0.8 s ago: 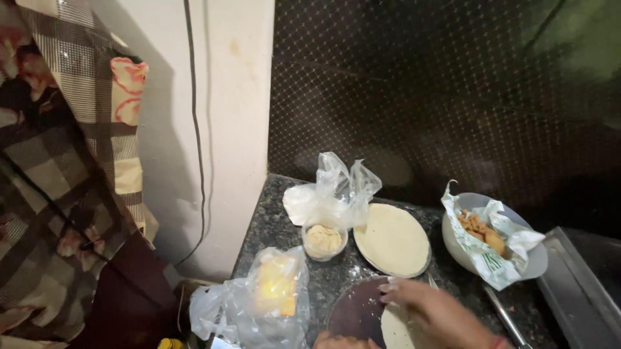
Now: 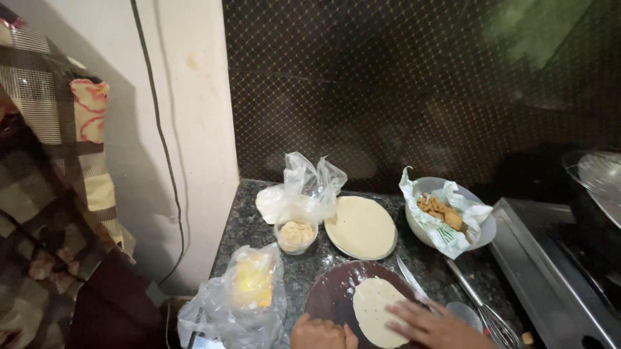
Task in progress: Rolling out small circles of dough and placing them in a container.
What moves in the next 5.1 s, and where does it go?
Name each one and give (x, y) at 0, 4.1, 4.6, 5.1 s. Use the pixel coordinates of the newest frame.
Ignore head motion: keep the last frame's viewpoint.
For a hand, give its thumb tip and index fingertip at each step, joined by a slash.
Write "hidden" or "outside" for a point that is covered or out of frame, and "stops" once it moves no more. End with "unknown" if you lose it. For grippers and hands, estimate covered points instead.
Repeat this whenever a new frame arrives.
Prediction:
small flattened dough circle: (380, 311) (378, 284) (378, 284) (372, 303)
right hand: outside/(386, 320) (355, 219)/(355, 221) (332, 191)/(329, 191) (402, 311)/(381, 289)

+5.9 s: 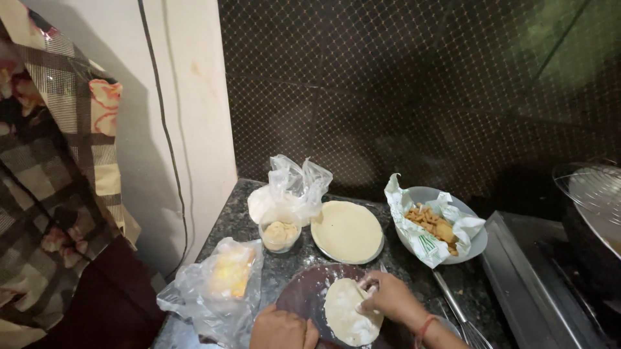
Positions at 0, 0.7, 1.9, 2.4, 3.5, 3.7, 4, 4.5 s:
small flattened dough circle: (351, 311) (352, 303) (355, 296) (354, 302) (335, 293) stops
right hand: (362, 309)/(364, 289) (361, 296)/(365, 266) outside/(322, 327) (364, 295)/(368, 282) (300, 186)/(291, 185) (292, 198)/(292, 197) (291, 199)/(288, 199) (289, 194)/(287, 192)

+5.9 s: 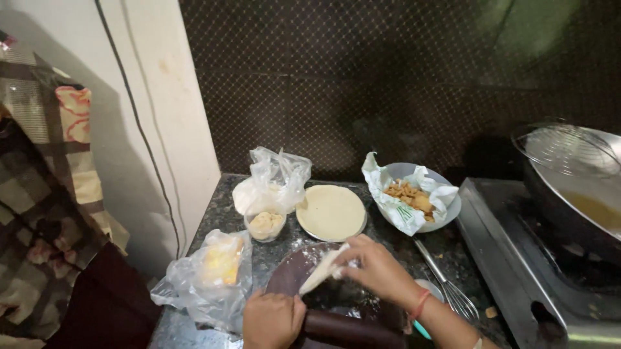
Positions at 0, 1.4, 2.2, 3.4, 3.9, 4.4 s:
small flattened dough circle: (323, 270) (335, 286) (335, 286) (335, 286) (339, 296) (354, 301)
dark wooden rolling pin: (347, 330) (329, 328) (344, 334) (337, 332) outside (348, 318)
left hand: (299, 300)/(287, 313) (275, 317)/(266, 312) (295, 304)/(278, 312) (292, 305)/(278, 310) (309, 339)/(304, 332) (302, 284)/(291, 278)
right hand: (341, 275)/(337, 268) (372, 301)/(377, 283) (395, 300)/(383, 292) (383, 300)/(389, 281) (364, 277)/(364, 274) (401, 288)/(405, 280)

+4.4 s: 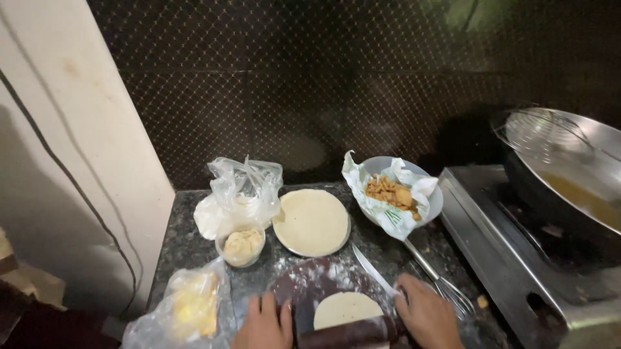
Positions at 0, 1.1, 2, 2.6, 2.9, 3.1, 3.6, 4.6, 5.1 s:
small flattened dough circle: (348, 315) (347, 323) (338, 314) (338, 314) (338, 314) (338, 314) (340, 329) (322, 320) (322, 320)
dark wooden rolling pin: (344, 334) outside outside (338, 309) (342, 342) outside outside (325, 290) outside
left hand: (289, 304)/(275, 298) outside (293, 318)/(276, 337) (288, 267)/(279, 263) (288, 311)/(272, 309) (289, 336)/(279, 336) outside (282, 242)/(273, 256) (278, 335)/(263, 327)
right hand: (395, 294)/(398, 283) (372, 307)/(377, 289) (397, 313)/(400, 303) (381, 271)/(390, 271) (393, 308)/(405, 308) (391, 316)/(406, 313) (347, 290)/(348, 277) (368, 247)/(374, 246) (387, 324)/(392, 318)

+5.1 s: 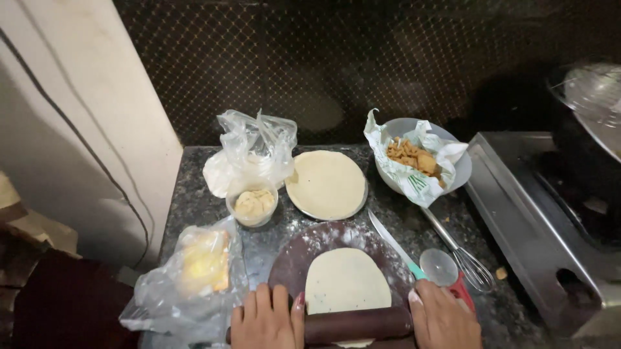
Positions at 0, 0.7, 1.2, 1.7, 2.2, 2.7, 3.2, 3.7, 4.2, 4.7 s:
small flattened dough circle: (347, 290) (351, 301) (364, 283) (364, 283) (364, 283) (360, 285) (365, 292) stops
dark wooden rolling pin: (356, 326) outside outside (359, 249) (360, 310) outside outside (362, 259) (364, 317) (382, 293)
left hand: (300, 302)/(284, 293) (330, 337)/outside (327, 325)/(309, 347) (321, 197)/(308, 206) (310, 282)/(294, 284) (322, 321)/(297, 347) (325, 326)/outside (314, 208)/(302, 208) (310, 291)/(294, 288) (324, 264)/(311, 269)
right hand: (412, 298)/(416, 291) (364, 274)/(367, 258) (424, 301)/(424, 279) (406, 213)/(410, 211) (412, 278)/(419, 269) (368, 249)/(373, 235) (425, 293)/(421, 276) (410, 215)/(415, 214) (424, 290)/(426, 282) (442, 264)/(442, 257)

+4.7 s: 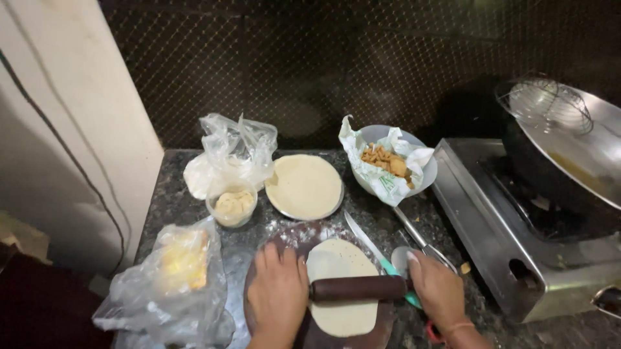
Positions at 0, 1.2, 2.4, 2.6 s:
dark wooden rolling pin: (357, 288) (336, 250) (352, 346) outside
left hand: (302, 261)/(290, 267) (279, 214)/(270, 215) (288, 317)/(270, 337) (293, 323)/(278, 341)
right hand: (412, 259)/(412, 254) (371, 205)/(374, 206) (357, 254)/(354, 242) (398, 277)/(397, 258)

